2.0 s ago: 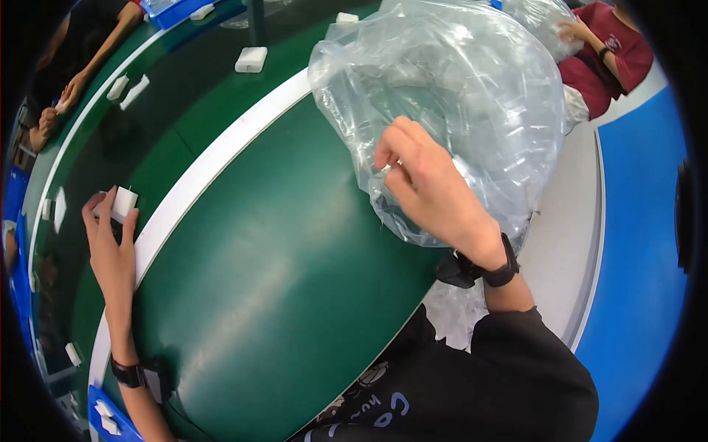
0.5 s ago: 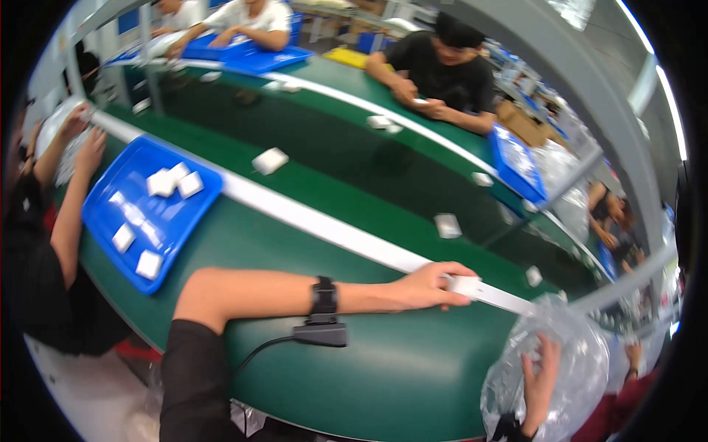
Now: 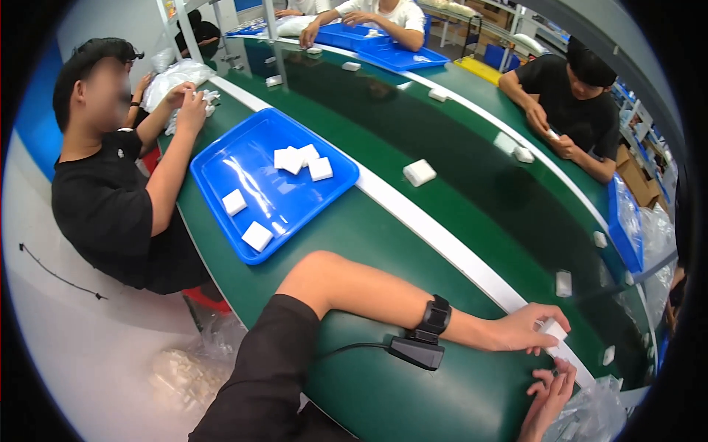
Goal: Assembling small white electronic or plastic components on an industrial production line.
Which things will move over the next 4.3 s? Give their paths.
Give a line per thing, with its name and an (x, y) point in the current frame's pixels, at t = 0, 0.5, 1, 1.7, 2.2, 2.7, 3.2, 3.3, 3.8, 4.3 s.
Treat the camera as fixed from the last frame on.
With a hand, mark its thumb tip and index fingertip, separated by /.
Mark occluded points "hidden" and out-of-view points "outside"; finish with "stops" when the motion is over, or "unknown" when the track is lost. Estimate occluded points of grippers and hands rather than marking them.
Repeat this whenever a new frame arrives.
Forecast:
white wired core with translucent base: (553, 334) (545, 352) (544, 352) (530, 341) (518, 336) (512, 332) (526, 354) stops
clear plastic shell: hidden (552, 377) (552, 375) (534, 369) (537, 359) (521, 356) (529, 360) stops
left hand: (554, 348)/(565, 331) (539, 367)/(550, 349) (539, 366)/(549, 353) (534, 352)/(542, 337) (530, 331)/(526, 329) (518, 336)/(521, 322) (520, 356)/(520, 338) (516, 360)/(521, 337) (528, 362)/(531, 315) (524, 342)/(535, 324)
right hand: (566, 373)/(569, 359) (541, 375)/(553, 359) (541, 372)/(550, 360) (527, 371)/(541, 350) (535, 362)/(545, 354) (514, 358)/(526, 349) (515, 365)/(537, 347) (512, 369)/(533, 348) (513, 370)/(552, 341) (520, 367)/(540, 349)

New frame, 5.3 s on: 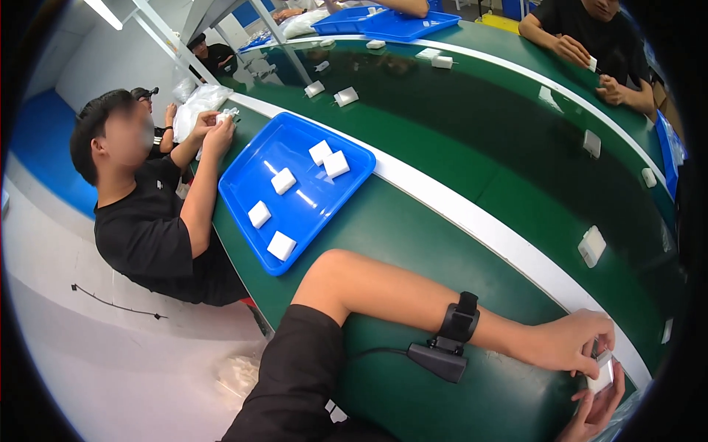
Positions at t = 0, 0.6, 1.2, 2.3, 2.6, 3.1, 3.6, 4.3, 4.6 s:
white wired core with translucent base: (601, 372) (595, 379) (603, 367) (610, 353) (606, 358) (593, 364) (603, 357) (593, 363) (595, 360)
clear plastic shell: (602, 378) (596, 384) (603, 373) (612, 358) (607, 364) (595, 367) (607, 357) (595, 368) (595, 365)
left hand: (588, 373)/(594, 354) (592, 371)/(589, 362) (592, 368)/(589, 356) (610, 349)/(607, 344) (599, 349)/(608, 340) (587, 362)/(603, 341) (605, 364)/(612, 328) (587, 346)/(600, 334) (585, 345)/(598, 333)
right hand: (596, 389)/(611, 364) (594, 384)/(601, 370) (600, 377)/(606, 363) (607, 358)/(610, 347) (602, 365)/(613, 354) (591, 370)/(604, 349) (587, 379)/(621, 347) (585, 373)/(599, 357) (587, 371)/(604, 355)

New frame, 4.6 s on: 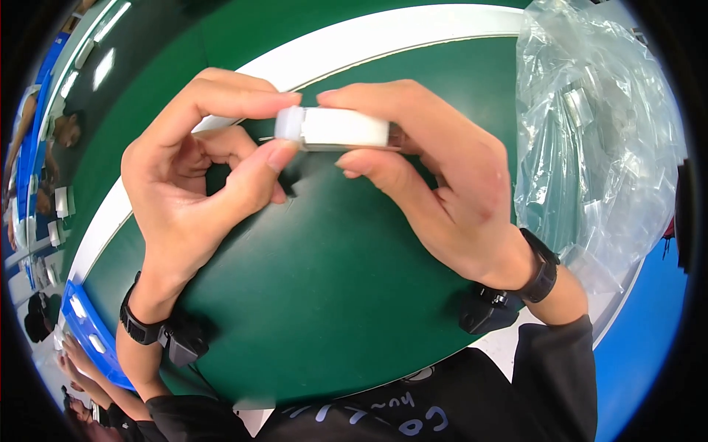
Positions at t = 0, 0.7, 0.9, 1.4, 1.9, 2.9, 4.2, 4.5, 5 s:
white wired core with translucent base: (334, 128) (323, 164) (307, 170) (302, 211) (305, 183) (245, 246) outside stops
clear plastic shell: (352, 129) (336, 164) (322, 165) (301, 195) (308, 164) (246, 233) outside stops
white wired core with translucent base: (63, 201) (63, 201) (63, 201) (63, 201) (63, 201) (63, 201) (186, 63) (250, 42) (321, 98)
clear plastic shell: hidden hidden hidden hidden hidden hidden hidden (542, 101) (385, 102)
left hand: (271, 147)/(276, 102) (289, 183)/(276, 157) (296, 208)/(278, 131) (285, 275)/(243, 114) (315, 336)/(245, 92) (299, 341)/(237, 109) (196, 57)/(183, 29) (271, 54)/(249, 13) (324, 101)/(320, 62)
right hand: (348, 156)/(340, 102) (344, 181)/(330, 141) (336, 192)/(317, 138) (355, 219)/(371, 111) (379, 243)/(406, 108) (313, 264)/(272, 120) (565, 95)/(573, 79) (530, 112)/(524, 60) (389, 119)/(362, 63)

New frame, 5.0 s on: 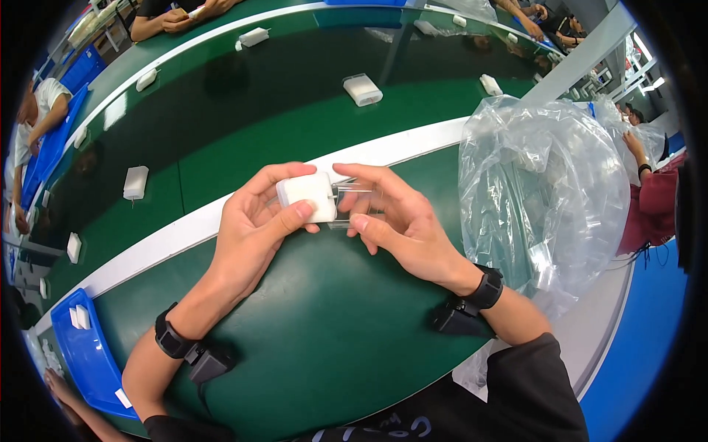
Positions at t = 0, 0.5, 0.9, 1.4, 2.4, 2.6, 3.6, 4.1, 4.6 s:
white wired core with translucent base: (306, 199) (287, 221) (291, 235) (319, 230) (323, 220) (326, 223) (324, 221) (326, 234) (322, 253)
clear plastic shell: (356, 206) (333, 216) (336, 221) (335, 225) (336, 220) (338, 223) (334, 221) (336, 234) (325, 245)
left hand: (308, 202)/(308, 169) (296, 219)/(290, 202) (299, 232)/(297, 210) (300, 245)/(295, 221) (296, 232)/(299, 197) (297, 234)/(303, 209) (297, 230)/(304, 202) (302, 244)/(306, 225) (313, 297)/(314, 220)
right hand: (358, 220)/(341, 172) (336, 239)/(324, 198) (343, 237)/(330, 200) (337, 241)/(329, 209) (338, 240)/(329, 210) (341, 239)/(331, 210) (339, 239)/(333, 205) (343, 246)/(334, 218) (332, 262)/(323, 198)

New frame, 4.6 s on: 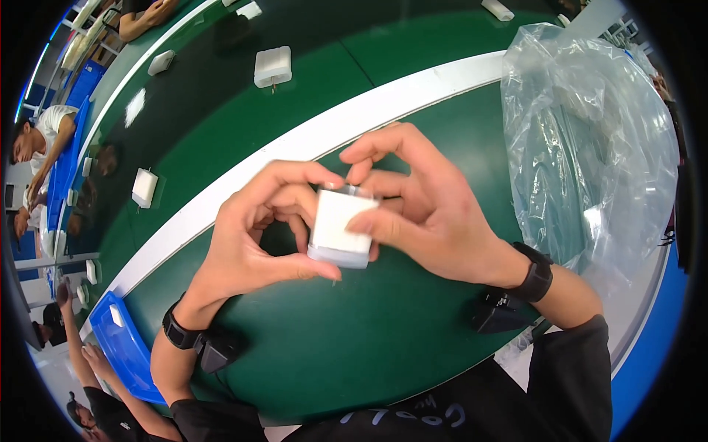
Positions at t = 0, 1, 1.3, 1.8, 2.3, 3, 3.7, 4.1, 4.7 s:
white wired core with translucent base: (342, 229) (322, 224) (326, 209) (335, 215) (333, 201) (255, 63) stops
clear plastic shell: (344, 220) (324, 214) (328, 200) (335, 205) (334, 192) (259, 62) stops
white wired core with translucent base: (144, 187) (144, 187) (144, 187) (144, 187) (144, 187) (218, 125) (232, 163) (208, 185) (311, 391)
clear plastic shell: hidden hidden hidden hidden hidden hidden hidden (440, 221) (198, 151)
left hand: (339, 275)/(335, 184) (323, 268)/(301, 145) (337, 262)/(315, 137) (338, 259)/(312, 177) (336, 234)/(299, 205) (220, 142)/(211, 109) (230, 171)/(243, 149) (208, 187)/(224, 174) (313, 370)/(325, 356)
right hand: (358, 235)/(342, 158) (348, 259)/(328, 174) (351, 250)/(337, 155) (353, 255)/(330, 163) (357, 235)/(341, 149) (523, 151)/(531, 159) (589, 170)/(594, 142) (449, 241)/(494, 208) (175, 120)/(210, 145)

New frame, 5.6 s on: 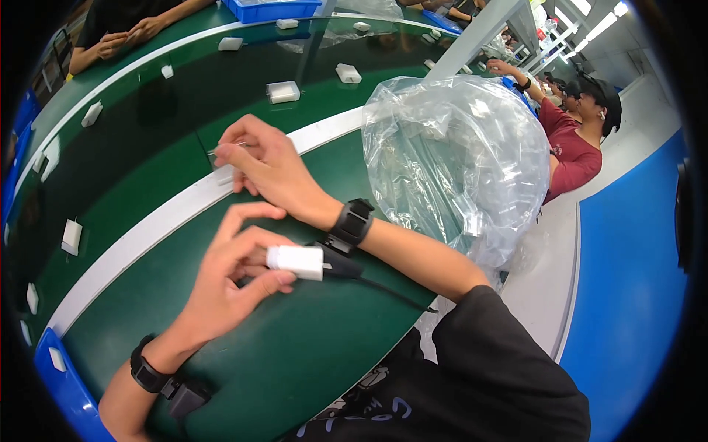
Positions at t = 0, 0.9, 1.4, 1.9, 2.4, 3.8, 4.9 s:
white wired core with translucent base: (295, 262) (173, 202) (158, 218) (146, 244) (163, 227) (167, 265) (154, 279)
clear plastic shell: (229, 157) (232, 197) (208, 210) (200, 229) (213, 214) (195, 257) (186, 268)
left hand: (289, 281)/(295, 252) (189, 211)/(189, 193) (175, 223)/(170, 204) (162, 232)/(162, 224) (163, 240)/(165, 226) (167, 278)/(161, 259) (159, 284)/(149, 247)
right hand: (221, 147)/(228, 153) (229, 196)/(219, 175) (209, 213)/(198, 191) (202, 232)/(188, 203) (211, 219)/(198, 195) (199, 269)/(184, 242) (189, 286)/(173, 247)

